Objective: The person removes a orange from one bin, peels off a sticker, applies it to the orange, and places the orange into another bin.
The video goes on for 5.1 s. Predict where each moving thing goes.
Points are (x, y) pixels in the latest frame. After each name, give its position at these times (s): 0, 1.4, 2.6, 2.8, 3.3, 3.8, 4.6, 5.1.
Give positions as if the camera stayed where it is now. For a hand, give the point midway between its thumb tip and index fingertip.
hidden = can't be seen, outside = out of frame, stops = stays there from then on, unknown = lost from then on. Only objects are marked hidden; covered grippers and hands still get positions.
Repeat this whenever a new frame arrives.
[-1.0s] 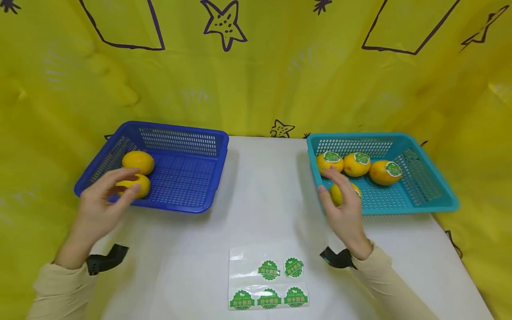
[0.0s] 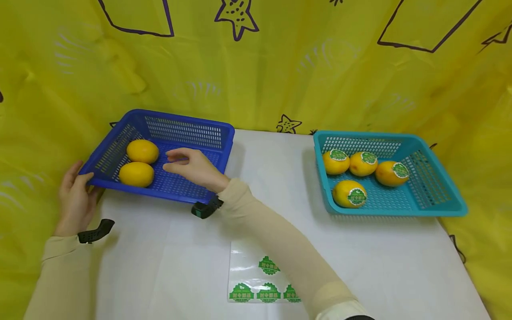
yellow orange: (137, 174) (133, 174) (131, 174) (133, 175) (133, 175) (142, 169) (237, 174) (266, 191)
right hand: (167, 162) (138, 169) (140, 162) (133, 168) (132, 170) (144, 163) (240, 171) (269, 189)

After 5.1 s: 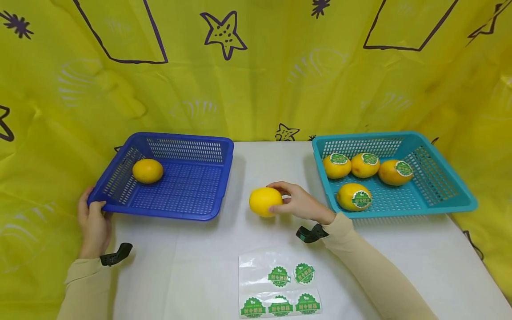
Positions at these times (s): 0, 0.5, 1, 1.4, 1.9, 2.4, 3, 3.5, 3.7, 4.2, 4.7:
yellow orange: (266, 202) (272, 207) (274, 207) (276, 205) (279, 192) stops
round green sticker: (304, 274) (304, 274) (304, 274) (304, 274) (304, 274) (304, 274) (304, 270) (300, 255) (290, 231) (280, 200) (277, 191)
left hand: (99, 193) (98, 193) (87, 198) (95, 205) (210, 239) (252, 253) (255, 257) (256, 247) (263, 229) (273, 202) (270, 194)
right hand: (270, 199) (277, 204) (279, 203) (281, 199) (293, 208) (313, 255) (313, 269) (314, 255) (305, 232) (293, 200) (291, 189)

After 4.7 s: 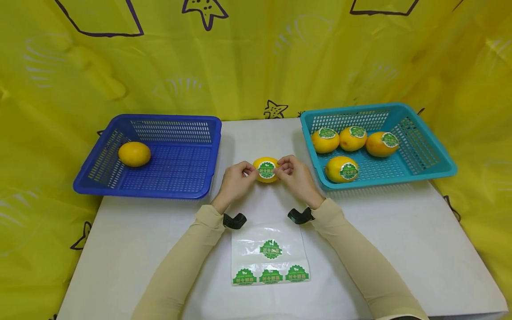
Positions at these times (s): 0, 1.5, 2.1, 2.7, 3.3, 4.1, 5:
left hand: (259, 173) (265, 161) (265, 165) (266, 168) (265, 168) stops
right hand: (280, 168) (275, 158) (273, 165) (274, 165) (276, 165) (273, 163) (272, 161)

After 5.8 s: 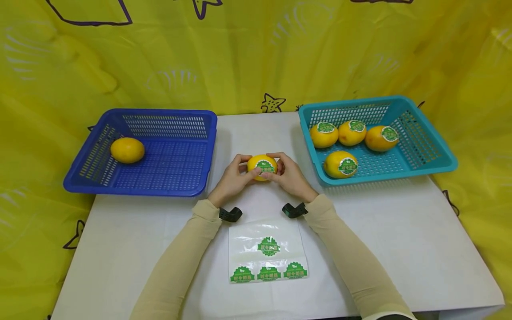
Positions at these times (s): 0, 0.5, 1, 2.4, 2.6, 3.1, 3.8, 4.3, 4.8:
yellow orange: (262, 167) (262, 167) (261, 168) (305, 154) (322, 148) (388, 148) (390, 164) hidden hidden
round green sticker: (265, 168) (264, 169) (263, 169) (306, 154) (324, 147) (397, 144) (398, 161) hidden hidden
left hand: (260, 164) (260, 165) (261, 166) (304, 150) (321, 143) (387, 142) (397, 165) unknown
right hand: (269, 164) (271, 162) (269, 164) (371, 147) (419, 146) (457, 155) (449, 158) stops

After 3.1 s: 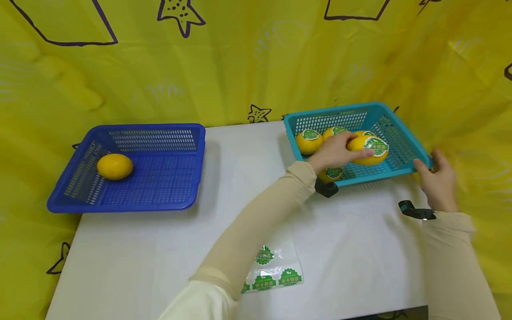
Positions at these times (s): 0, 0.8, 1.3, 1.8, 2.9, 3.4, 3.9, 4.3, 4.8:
yellow orange: (368, 150) (372, 165) hidden hidden (373, 167) stops
round green sticker: (376, 147) (378, 162) hidden hidden (374, 158) stops
left hand: (367, 145) (378, 166) unknown
right hand: (431, 154) (424, 157) (425, 156) (425, 157) (318, 148) (203, 157) (134, 151) (120, 159) (117, 158)

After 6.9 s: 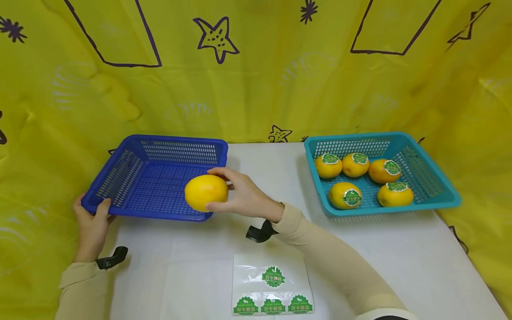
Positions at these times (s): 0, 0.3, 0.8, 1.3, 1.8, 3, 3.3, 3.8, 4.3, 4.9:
yellow orange: (206, 193) (237, 198) (270, 207) (270, 207) (271, 205) stops
round green sticker: (274, 276) (274, 276) (274, 276) (274, 276) (274, 276) (274, 276) (272, 266) (270, 261) stops
glossy white sticker sheet: (272, 284) (272, 284) (272, 284) (272, 284) (272, 284) (272, 280) (271, 276) (269, 271) (269, 266) (271, 273)
left hand: (99, 195) (99, 195) (100, 196) (95, 195) (121, 201) (255, 260) (255, 259) (256, 255) (259, 254) (253, 249)
right hand: (211, 190) (241, 196) (274, 204) (275, 205) (276, 200) (284, 258) (279, 263) (275, 260) (277, 258) (282, 257)

